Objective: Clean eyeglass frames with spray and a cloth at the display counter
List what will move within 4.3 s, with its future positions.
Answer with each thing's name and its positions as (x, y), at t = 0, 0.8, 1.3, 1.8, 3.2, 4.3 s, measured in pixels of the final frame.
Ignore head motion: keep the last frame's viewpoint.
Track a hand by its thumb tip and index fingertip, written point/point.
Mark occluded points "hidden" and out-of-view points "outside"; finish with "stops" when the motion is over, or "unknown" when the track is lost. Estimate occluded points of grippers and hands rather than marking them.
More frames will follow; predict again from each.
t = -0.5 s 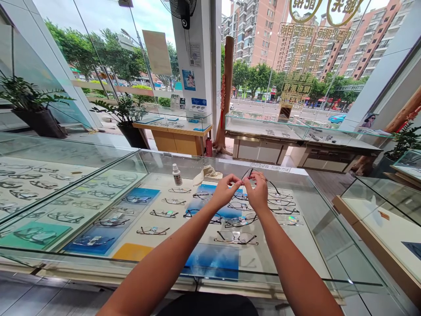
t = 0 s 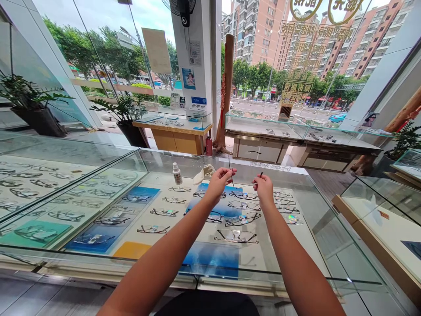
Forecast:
small spray bottle: (177, 174) (177, 174) (177, 174) (175, 173) (222, 175) (231, 179)
left hand: (235, 170)/(231, 174) (241, 177)/(237, 178) (242, 179)/(241, 179) (189, 168)/(171, 163) (231, 167)/(231, 177) (237, 174)/(233, 182)
right hand: (254, 177)/(257, 175) (239, 181)/(237, 177) (241, 180)/(239, 180) (248, 178)/(243, 178) (241, 179)/(237, 185) (250, 172)/(246, 176)

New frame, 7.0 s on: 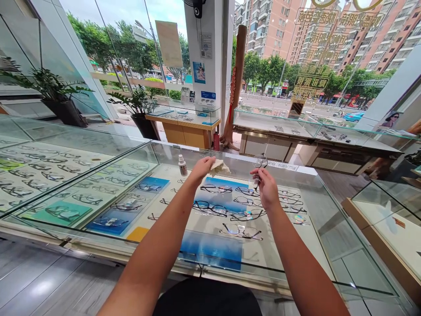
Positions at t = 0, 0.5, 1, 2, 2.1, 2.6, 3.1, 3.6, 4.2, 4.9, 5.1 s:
thin dark-framed eyeglasses: (261, 170) (253, 172) (247, 175) (247, 175) (247, 175) (246, 176) (244, 177) (246, 176) (249, 176) (247, 176) (243, 177)
beige cleaning cloth: (219, 169) (236, 174) (239, 173) (240, 174) (240, 174) (243, 169) (242, 172) (244, 170) (245, 169) (244, 169) (243, 172)
right hand: (258, 169)/(254, 174) (251, 173)/(246, 178) (244, 177)/(242, 184) (242, 179)/(238, 181) (242, 179)/(238, 181) (243, 178)/(241, 185) (241, 181)/(239, 185) (244, 178)/(243, 182) (247, 178)/(245, 182) (246, 178)/(244, 182) (241, 180)/(239, 184)

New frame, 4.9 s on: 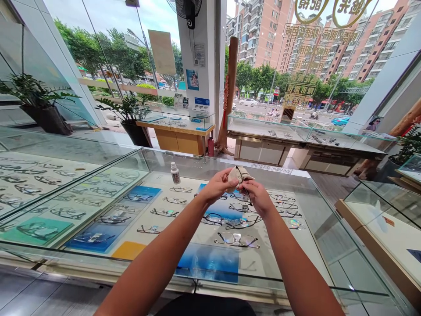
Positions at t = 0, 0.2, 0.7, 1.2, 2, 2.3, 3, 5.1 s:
thin dark-framed eyeglasses: (242, 183) (238, 184) (250, 179) (250, 178) (251, 178) (249, 177) (250, 177) (232, 184)
beige cleaning cloth: (238, 176) (238, 179) (238, 177) (246, 192) (244, 194) (243, 193) (242, 191) (224, 208)
left hand: (241, 181)/(242, 174) (238, 173)/(238, 177) (232, 167)/(240, 169) (246, 180)/(249, 192) (250, 189)/(254, 180) (245, 179)/(251, 181) (247, 180)/(251, 181) (231, 186)/(229, 194)
right hand: (241, 184)/(239, 188) (236, 187)/(234, 190) (250, 178)/(244, 181) (251, 176)/(246, 178) (249, 176)/(245, 177) (247, 178)/(243, 178) (247, 178)/(246, 179) (242, 187)/(233, 185)

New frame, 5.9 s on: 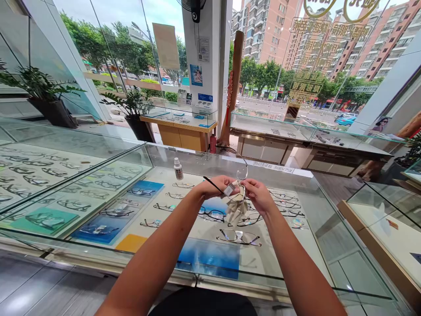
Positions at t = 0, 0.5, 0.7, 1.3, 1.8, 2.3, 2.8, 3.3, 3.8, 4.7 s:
thin dark-framed eyeglasses: (239, 181) (242, 180) (242, 180) (245, 178) (246, 177) stops
beige cleaning cloth: (237, 206) (243, 202) (244, 203) (244, 199) (246, 198) (248, 198) (247, 197) (247, 199) (245, 199) (239, 178)
left hand: (242, 195)/(236, 193) (250, 193)/(244, 192) (251, 192)/(244, 192) (251, 182)/(247, 189) (254, 186)/(247, 187) (253, 188)/(249, 188) (253, 185)/(247, 190) (251, 186)/(250, 189) (252, 186)/(247, 190) (234, 164)/(239, 170)
right hand: (243, 182)/(242, 184) (248, 177)/(247, 179) stops

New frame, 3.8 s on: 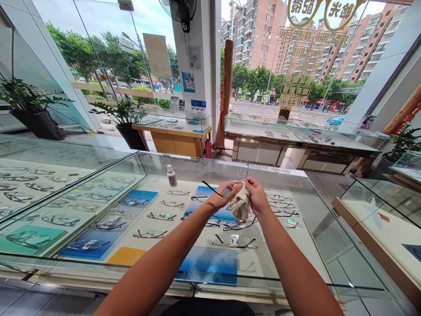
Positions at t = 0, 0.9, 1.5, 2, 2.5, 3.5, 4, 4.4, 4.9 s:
thin dark-framed eyeglasses: (240, 182) (243, 182) (240, 184) (237, 184) (235, 189) (236, 187) (236, 187) (233, 191) (233, 191)
beige cleaning cloth: (239, 202) (229, 183) (230, 184) (233, 188) (229, 187) (230, 187) (232, 181) (227, 189) (228, 188)
left hand: (246, 188)/(242, 193) (226, 168)/(233, 173) (227, 167)/(230, 173) (230, 172)/(230, 174) (234, 173)/(223, 181) (234, 176)/(233, 181) (235, 178)/(228, 178) (235, 185)/(234, 180) (234, 175)/(232, 182)
right hand: (243, 179)/(243, 183) (244, 180)/(243, 183) (242, 181)/(242, 185) (238, 183)/(239, 188) (234, 186)/(236, 191) stops

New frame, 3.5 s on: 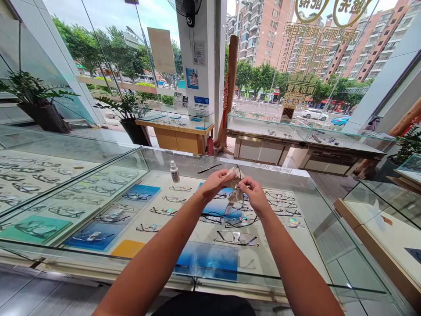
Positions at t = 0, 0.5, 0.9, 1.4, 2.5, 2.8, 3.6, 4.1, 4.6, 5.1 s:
thin dark-framed eyeglasses: (238, 185) (238, 184) (235, 188) (236, 188) (235, 191) (234, 191) (251, 179) (262, 177) (255, 179) (246, 162)
beige cleaning cloth: (235, 184) (238, 178) (233, 186) (234, 185) (230, 188) (227, 189) (200, 175) (187, 169) stops
left hand: (237, 173)/(235, 178) (238, 175)/(230, 176) (238, 182)/(236, 178) (237, 173)/(235, 180) (240, 180)/(237, 181) (236, 172)/(233, 182) unknown
right hand: (238, 182)/(240, 188) (239, 182)/(240, 187) (236, 185)/(239, 191) (237, 184)/(240, 190) (238, 186)/(236, 189) (236, 187)/(234, 189) (254, 176)/(254, 177) (264, 170)/(264, 172) (260, 172)/(259, 172) (258, 173)/(257, 169)

